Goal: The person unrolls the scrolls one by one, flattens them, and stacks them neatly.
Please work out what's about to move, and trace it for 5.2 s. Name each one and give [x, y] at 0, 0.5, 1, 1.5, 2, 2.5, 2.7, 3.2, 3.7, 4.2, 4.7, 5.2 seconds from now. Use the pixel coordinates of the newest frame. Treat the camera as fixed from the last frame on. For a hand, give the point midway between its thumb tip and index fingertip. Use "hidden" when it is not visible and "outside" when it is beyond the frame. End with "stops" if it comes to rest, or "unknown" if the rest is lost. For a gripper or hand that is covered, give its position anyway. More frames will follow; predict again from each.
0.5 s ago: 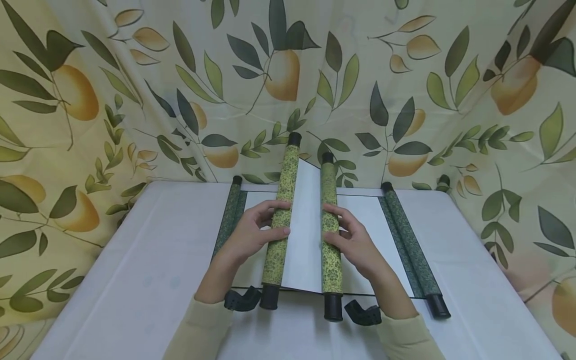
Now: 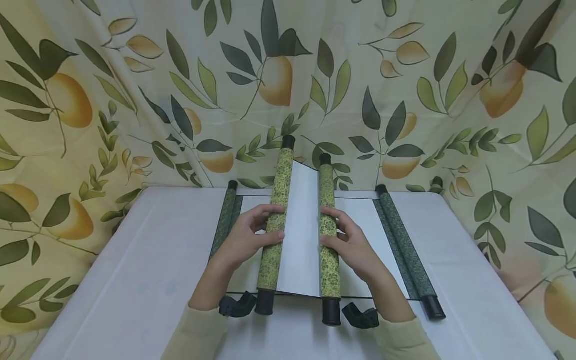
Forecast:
left hand: [294, 222] [293, 221] [292, 221] [291, 221] [291, 221] [290, 219] [290, 219] [289, 219] [288, 218] [286, 217] [286, 220] [279, 225]
right hand: [332, 223] [333, 222] [333, 222] [335, 222] [335, 222] [336, 223] [335, 223] [336, 224] [336, 224] [336, 225] [343, 227] [341, 231]

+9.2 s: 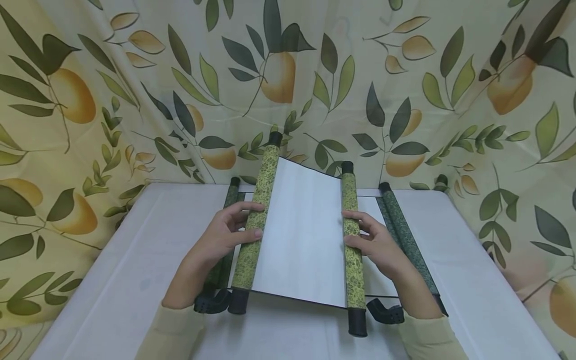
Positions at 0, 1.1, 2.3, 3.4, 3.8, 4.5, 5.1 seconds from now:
left hand: [273, 220] [271, 219] [270, 219] [267, 218] [265, 218] [260, 218] [262, 227]
right hand: [353, 225] [357, 224] [359, 224] [361, 223] [361, 223] [366, 223] [371, 221]

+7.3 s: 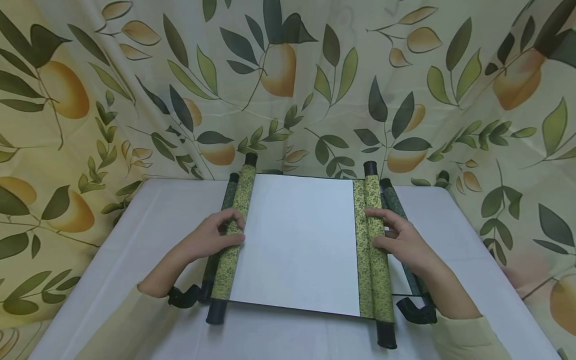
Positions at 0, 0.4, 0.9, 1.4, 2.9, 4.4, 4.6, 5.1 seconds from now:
left hand: [255, 233] [253, 231] [249, 230] [247, 230] [237, 228] [231, 227] stops

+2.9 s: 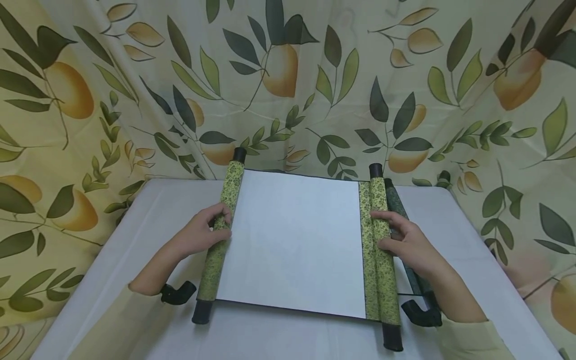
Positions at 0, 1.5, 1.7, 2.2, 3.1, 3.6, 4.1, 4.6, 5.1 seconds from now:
left hand: [239, 227] [233, 226] [233, 227] [230, 224] [228, 223] [227, 223] [225, 224] [226, 226] [220, 222]

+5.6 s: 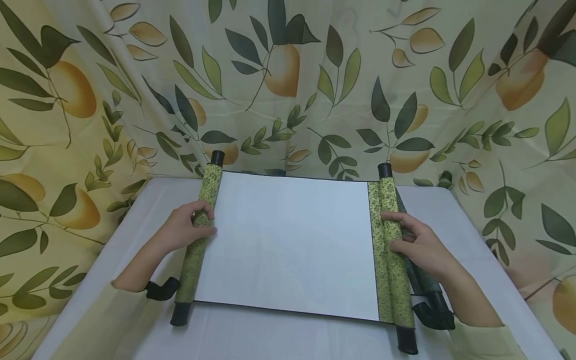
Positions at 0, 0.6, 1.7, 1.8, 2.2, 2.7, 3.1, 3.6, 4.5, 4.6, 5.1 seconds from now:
left hand: [223, 223] [217, 219] [213, 218] [213, 219] [209, 218] [209, 218] [204, 216] [202, 216] [209, 213] [210, 211] [215, 207]
right hand: [394, 227] [399, 230] [400, 231] [399, 231] [401, 231] [403, 230] [403, 230] [402, 229] [392, 224] [390, 222] [383, 219]

